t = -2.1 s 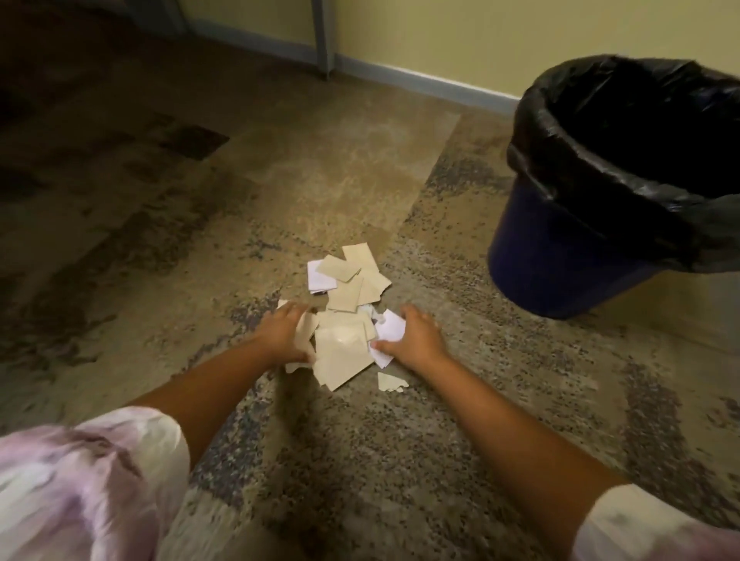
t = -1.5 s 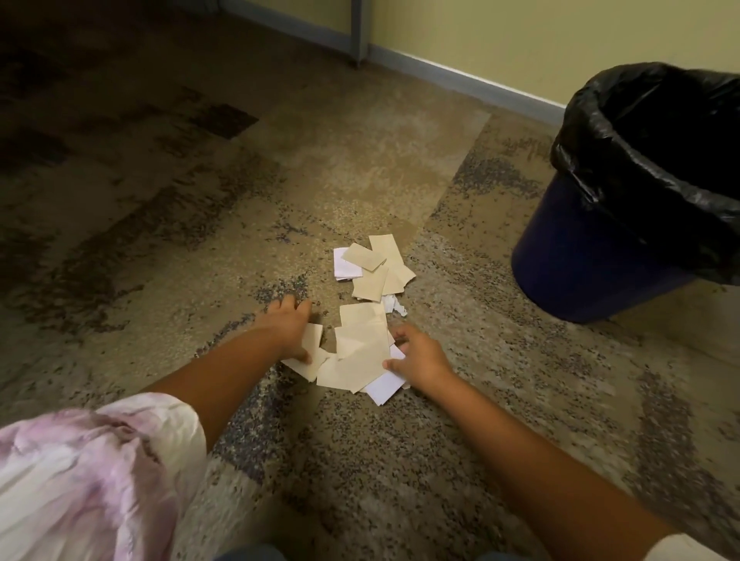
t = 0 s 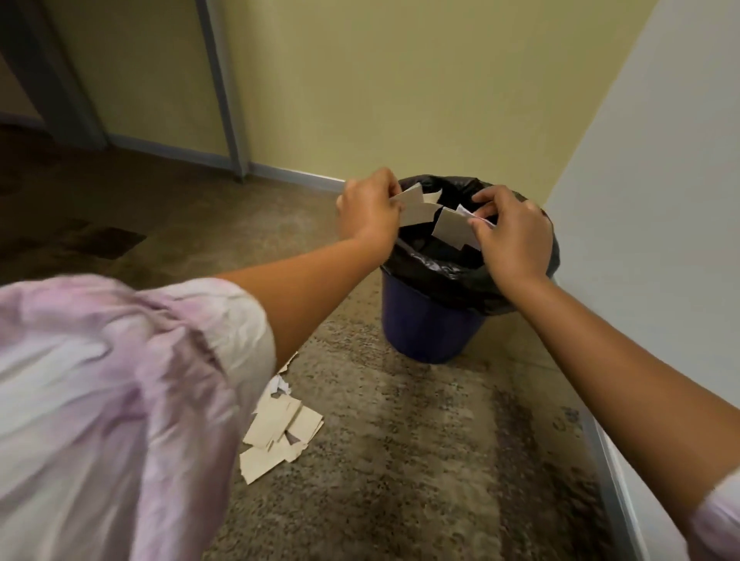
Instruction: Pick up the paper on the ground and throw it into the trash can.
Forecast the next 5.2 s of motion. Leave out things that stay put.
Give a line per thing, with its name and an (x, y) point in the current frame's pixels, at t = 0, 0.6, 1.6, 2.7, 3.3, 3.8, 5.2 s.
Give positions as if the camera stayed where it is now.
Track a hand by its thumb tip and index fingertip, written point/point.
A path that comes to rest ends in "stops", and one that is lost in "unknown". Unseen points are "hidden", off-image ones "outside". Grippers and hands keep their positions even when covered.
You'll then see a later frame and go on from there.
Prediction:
stack of beige paper pieces: (277, 434) (277, 434) (285, 443) (338, 346) (450, 247) hidden hidden
white and beige paper pieces: (238, 352) (238, 352) (238, 352) (238, 352) (238, 352) (238, 352) (212, 423)
bunch of beige paper pieces: (269, 363) (269, 363) (269, 363) (269, 363) (269, 363) (269, 363) (290, 422)
left hand: (397, 196)/(399, 195) (371, 220)/(369, 218) (275, 437)/(258, 395) (300, 345)/(307, 339) (441, 229)/(442, 172) (240, 326)/(233, 283) (202, 425)/(200, 410)
right hand: (473, 215)/(477, 197) (427, 263)/(436, 236) (267, 477)/(266, 415) (332, 365)/(328, 361) (484, 242)/(480, 226) (344, 287)/(342, 264) (284, 419)/(297, 405)

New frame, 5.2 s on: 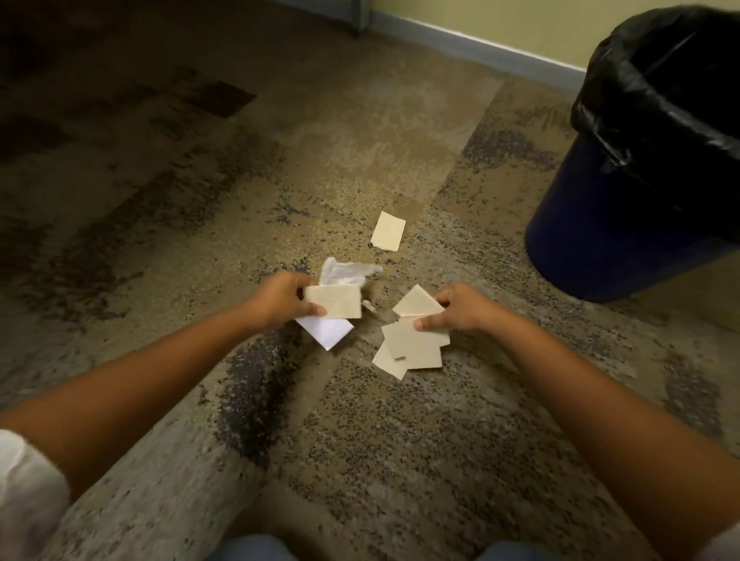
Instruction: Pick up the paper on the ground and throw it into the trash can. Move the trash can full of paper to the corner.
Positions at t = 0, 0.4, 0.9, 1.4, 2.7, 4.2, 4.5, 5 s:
blue trash can with black liner: (647, 160) (647, 160) (647, 160) (647, 160) (647, 160) (519, 169) (519, 166) (508, 170)
white and beige paper pieces: (331, 312) (343, 276) (393, 247) (382, 252) hidden hidden hidden hidden
bunch of beige paper pieces: (415, 331) (378, 346) (376, 360) (376, 360) hidden hidden hidden hidden
left hand: (323, 313)/(319, 297) (336, 278)/(330, 265) (393, 239)/(376, 229) (379, 242)/(374, 235) (669, 51)/(629, 8) (416, 51)/(387, 90) stops
right hand: (411, 327)/(421, 314) (390, 346)/(380, 318) (383, 350)/(384, 332) (378, 353)/(381, 333) outside (657, 125)/(679, 147) (664, 111)/(678, 145) (670, 121)/(681, 142)

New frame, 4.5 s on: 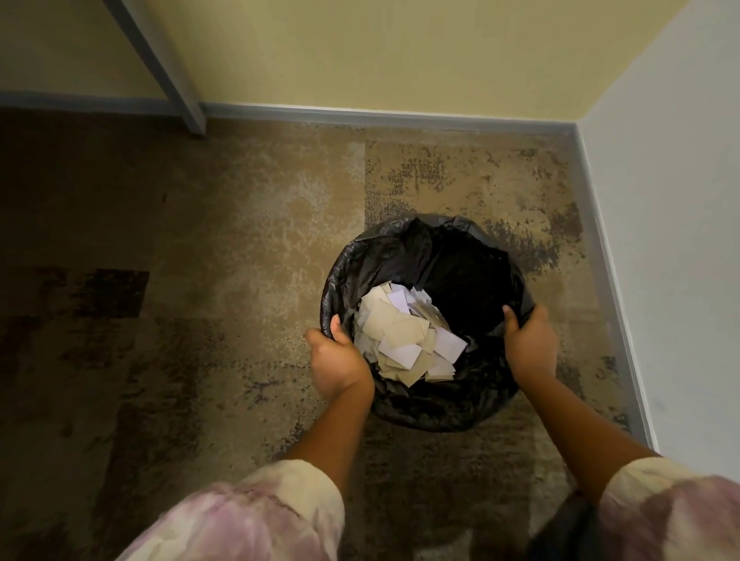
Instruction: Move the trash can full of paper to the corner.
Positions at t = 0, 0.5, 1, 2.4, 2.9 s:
blue trash can with black liner: (428, 323) (421, 329) (416, 330) (487, 128) (484, 120)
left hand: (331, 319)/(318, 338) (330, 319)/(321, 342) (325, 322)/(320, 346) (432, 90)/(419, 107) (450, 88)/(413, 98)
right hand: (507, 306)/(520, 317) (512, 308)/(521, 323) (510, 311)/(518, 321) (578, 127)/(594, 110) (560, 109)/(581, 98)

